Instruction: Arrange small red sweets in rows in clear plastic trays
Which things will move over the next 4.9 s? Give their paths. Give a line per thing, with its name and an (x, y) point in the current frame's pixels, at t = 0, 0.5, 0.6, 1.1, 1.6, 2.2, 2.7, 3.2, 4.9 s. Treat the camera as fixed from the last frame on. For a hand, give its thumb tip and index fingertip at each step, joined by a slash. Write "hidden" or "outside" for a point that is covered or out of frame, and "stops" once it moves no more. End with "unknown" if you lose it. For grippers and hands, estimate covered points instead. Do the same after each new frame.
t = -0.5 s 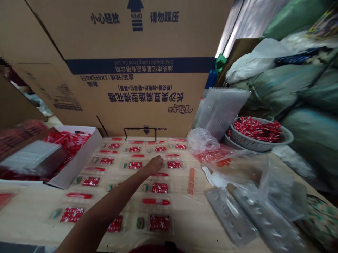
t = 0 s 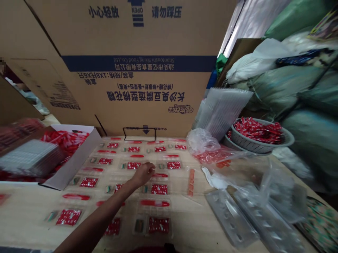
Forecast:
crumpled white tissue: (215, 180) (215, 180) (215, 180) (215, 180) (215, 180) (215, 180) (193, 169) (176, 175) (195, 159)
left hand: (152, 171)/(155, 170) (171, 183)/(173, 180) (181, 188)/(183, 183) (163, 173)/(159, 180) (161, 163)/(162, 166) (163, 163)/(165, 165) (184, 170)/(185, 174) (177, 170)/(175, 172) unknown

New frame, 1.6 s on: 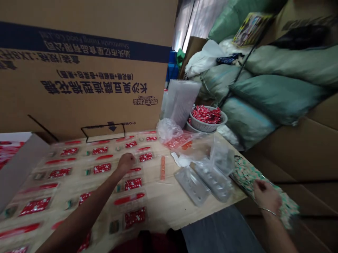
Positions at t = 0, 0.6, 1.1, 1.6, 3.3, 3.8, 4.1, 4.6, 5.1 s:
crumpled white tissue: (181, 160) (181, 160) (162, 159) (147, 168) (164, 149) stops
left hand: (133, 160)/(134, 162) (134, 159)/(136, 161) (154, 161)/(156, 164) (148, 163)/(147, 165) unknown
right hand: (255, 180)/(253, 182) (219, 176)/(216, 172) (170, 163)/(163, 159) (150, 168)/(142, 166) unknown

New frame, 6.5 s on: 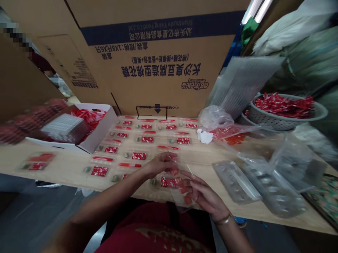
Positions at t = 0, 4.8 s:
small clear bag with orange pieces: (183, 187) (230, 134)
left hand: (177, 164)/(177, 158) (151, 176)/(155, 163)
right hand: (188, 184)/(180, 174) (234, 131)/(236, 136)

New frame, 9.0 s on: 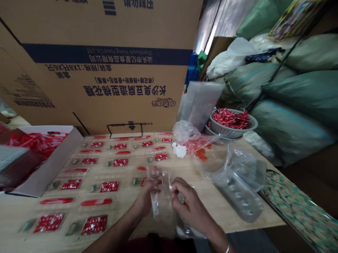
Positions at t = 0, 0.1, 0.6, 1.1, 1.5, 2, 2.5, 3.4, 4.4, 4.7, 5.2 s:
stack of clear plastic trays: (189, 218) (189, 218) (189, 218) (189, 218) (189, 218) (189, 218) (190, 212) (171, 237) (160, 230) (151, 237) (163, 238)
single clear plastic tray: (163, 197) (155, 191) (157, 195) (159, 194) (160, 196) (162, 189) (212, 209) (196, 179) (189, 198) (189, 198) hidden
left hand: (157, 180)/(159, 171) (148, 176)/(153, 169) (158, 177)/(164, 173) (155, 176)/(166, 174) (153, 176)/(167, 169) (157, 177)/(152, 165) (182, 237)/(187, 203) (146, 245)/(154, 223) outside/(153, 225) (149, 220)/(150, 194) (151, 245)/(158, 215)
right hand: (175, 194)/(174, 199) (179, 181)/(176, 184) (156, 199)/(158, 208) (162, 197)/(158, 200) (162, 201)/(156, 201) (176, 191)/(180, 173) (224, 199)/(217, 190) (197, 185)/(188, 182) (158, 242)/(156, 242) (156, 238)/(153, 242) outside

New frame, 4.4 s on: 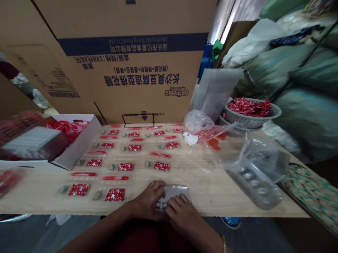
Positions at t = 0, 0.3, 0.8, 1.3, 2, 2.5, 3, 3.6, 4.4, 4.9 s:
stack of clear plastic trays: (173, 197) (167, 198) (176, 199) (186, 200) (178, 200) (179, 199) (167, 203) (110, 194) (102, 221) (104, 220)
left hand: (165, 223)/(165, 200) (162, 194)/(162, 173) (164, 214)/(169, 191) (179, 218)/(176, 198) (176, 217)/(176, 199) (175, 220)/(181, 195) (158, 204)/(156, 188) (107, 181)/(107, 174) (121, 188)/(137, 179) (118, 194)/(140, 185)
right hand: (169, 213)/(168, 213) (168, 210)/(165, 213) (213, 224)/(206, 225) (203, 204)/(202, 203) (183, 213)/(183, 215) (181, 212)/(179, 214) (187, 200)/(189, 209) unknown

